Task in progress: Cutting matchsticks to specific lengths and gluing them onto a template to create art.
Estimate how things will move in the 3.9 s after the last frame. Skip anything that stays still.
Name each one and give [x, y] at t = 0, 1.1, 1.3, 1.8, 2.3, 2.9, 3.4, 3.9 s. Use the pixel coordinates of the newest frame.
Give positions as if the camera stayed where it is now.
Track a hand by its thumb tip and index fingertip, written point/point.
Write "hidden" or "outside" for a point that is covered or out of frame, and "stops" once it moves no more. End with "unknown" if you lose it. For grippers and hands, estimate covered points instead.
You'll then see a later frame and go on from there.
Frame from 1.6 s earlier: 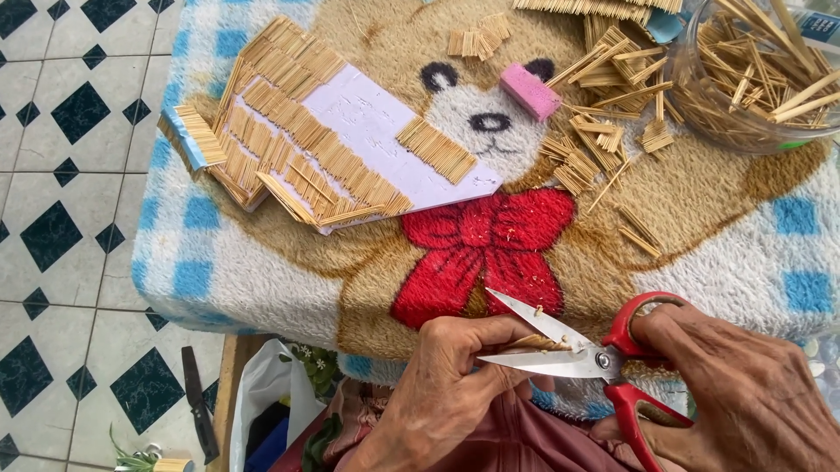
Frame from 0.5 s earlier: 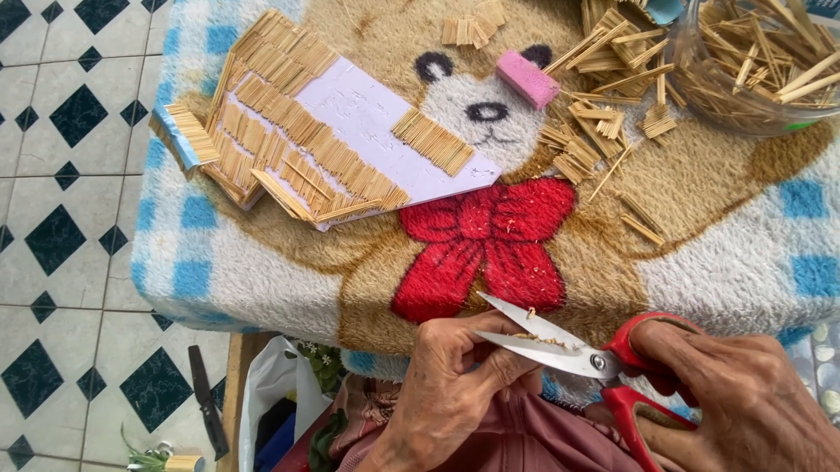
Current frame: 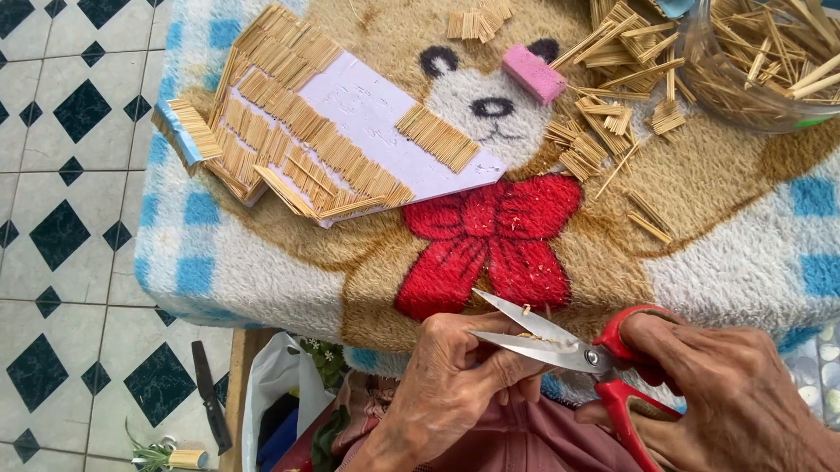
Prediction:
red-handled scissors: [595, 358] [593, 365] [592, 358] [595, 348] [682, 196] stops
small glued matchstick panel: [535, 341] [556, 384] [553, 381] [560, 371] [521, 323] [535, 312] [531, 309] [547, 324]
left hand: [541, 362]/[552, 363] [555, 372]/[565, 377] [553, 374]/[564, 382] [559, 381]/[580, 359] [526, 331]/[548, 323] [504, 303]/[555, 307] [508, 310]/[554, 311] [538, 336]/[510, 245]
right hand: [595, 429]/[614, 353] [591, 428]/[611, 367] [592, 437]/[611, 357] [604, 412]/[624, 351] [720, 253]/[745, 192] [545, 368]/[549, 281] [546, 361]/[544, 282] [561, 305]/[542, 269]

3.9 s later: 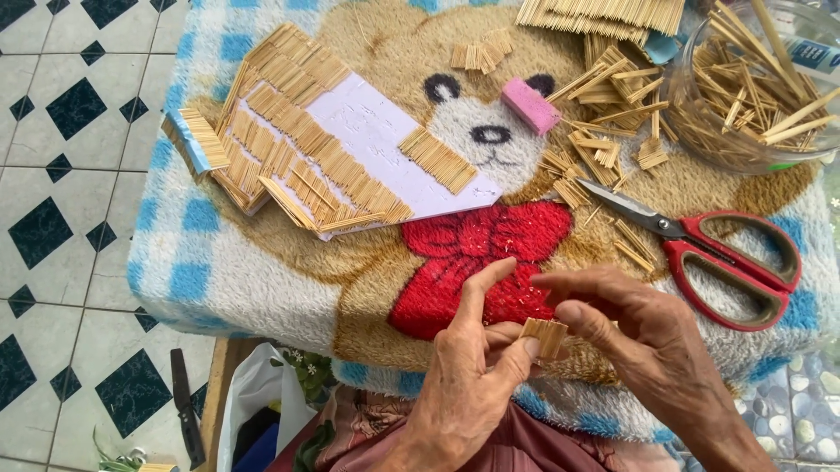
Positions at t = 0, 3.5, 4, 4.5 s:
small glued matchstick panel: [543, 337] [614, 139] [635, 143] [780, 217]
right hand: [557, 320]/[540, 284] [640, 142]/[637, 139] [662, 145]/[657, 139] [826, 193]/[801, 207]

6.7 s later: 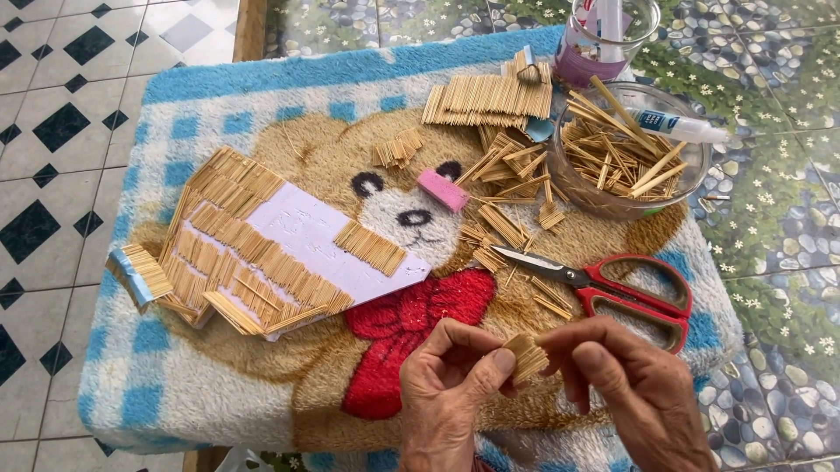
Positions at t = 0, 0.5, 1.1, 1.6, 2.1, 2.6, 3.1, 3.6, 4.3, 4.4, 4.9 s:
red-handled scissors: [579, 278] [579, 278] [579, 278] [579, 278] [580, 269] [619, 285] [564, 370] [544, 378] [557, 391] [558, 392] [540, 384]
small glued matchstick panel: [525, 357] [553, 424] [520, 375] [512, 366] [484, 367] [474, 359] [465, 357] [471, 366] [476, 369] stops
left hand: [507, 361]/[493, 351] [534, 414]/[536, 397] [533, 401]/[534, 393] [521, 388]/[521, 385] [500, 387]/[495, 379] [489, 377]/[485, 366] [470, 380]/[468, 353] [479, 389]/[478, 372] [487, 396]/[490, 376] stops
right hand: [576, 354]/[551, 347] [553, 432]/[548, 412] [532, 385]/[536, 386] [535, 386]/[517, 356] [641, 308]/[630, 257] [655, 347]/[654, 288] [586, 450]/[578, 346] [575, 449]/[553, 359] [572, 441]/[558, 371] [578, 440]/[559, 369] [557, 462]/[557, 372]

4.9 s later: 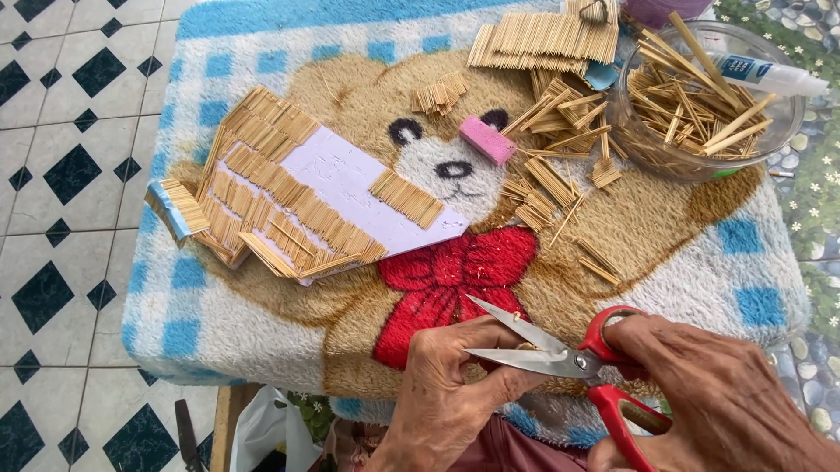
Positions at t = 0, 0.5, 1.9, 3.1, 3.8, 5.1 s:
red-handled scissors: [584, 363] [604, 359] [587, 362] [577, 366] [580, 362] [628, 246]
small glued matchstick panel: [528, 349] [534, 348] hidden hidden [528, 365] [506, 383]
left hand: [541, 379]/[550, 355] [543, 377]/[547, 357] [547, 379]/[558, 354] [536, 380]/[543, 354] [543, 376]/[551, 351] [523, 402]/[523, 391]
right hand: [604, 447]/[611, 354] [592, 421]/[606, 379] [579, 450]/[604, 370] [562, 448]/[601, 380] [582, 429]/[602, 369] [663, 284]/[677, 247]

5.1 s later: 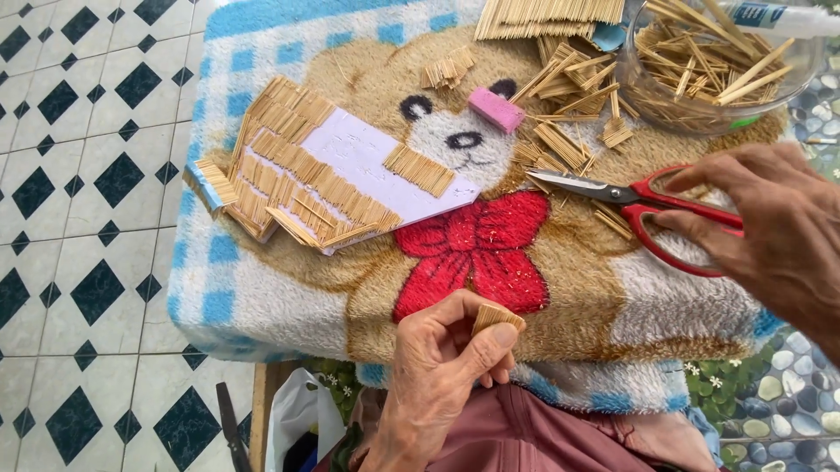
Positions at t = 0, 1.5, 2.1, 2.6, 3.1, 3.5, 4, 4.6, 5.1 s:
red-handled scissors: [623, 195] outside [632, 328] [642, 264] outside outside outside outside outside
small glued matchstick panel: [499, 320] outside outside outside outside outside outside outside outside
left hand: [513, 334]/[516, 327] outside outside outside outside outside outside outside outside
right hand: [664, 232]/[676, 195] outside [692, 357]/[675, 332] [707, 316]/[704, 266] outside outside outside outside outside

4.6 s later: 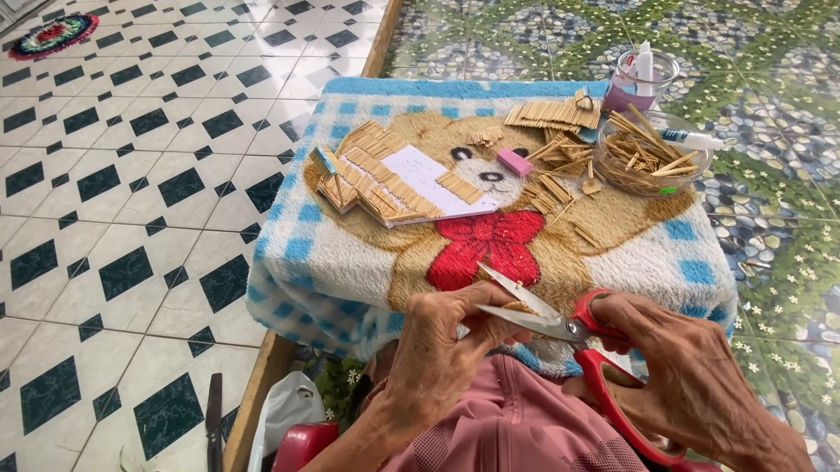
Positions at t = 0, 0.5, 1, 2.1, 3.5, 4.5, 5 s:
small glued matchstick panel: [517, 309] [518, 305] [514, 302] hidden [548, 343] [551, 347] [554, 333]
left hand: [522, 331]/[526, 306] [524, 331]/[533, 308] [525, 329]/[533, 306] [534, 334]/[544, 316] [551, 349]/[563, 335] [550, 348]/[562, 343] [554, 341]/[566, 336]
right hand: [575, 386]/[588, 324] [581, 374]/[597, 339] [573, 377]/[593, 335] [556, 390]/[587, 325] [567, 369]/[596, 334] [573, 372]/[595, 333] [571, 365]/[605, 344]

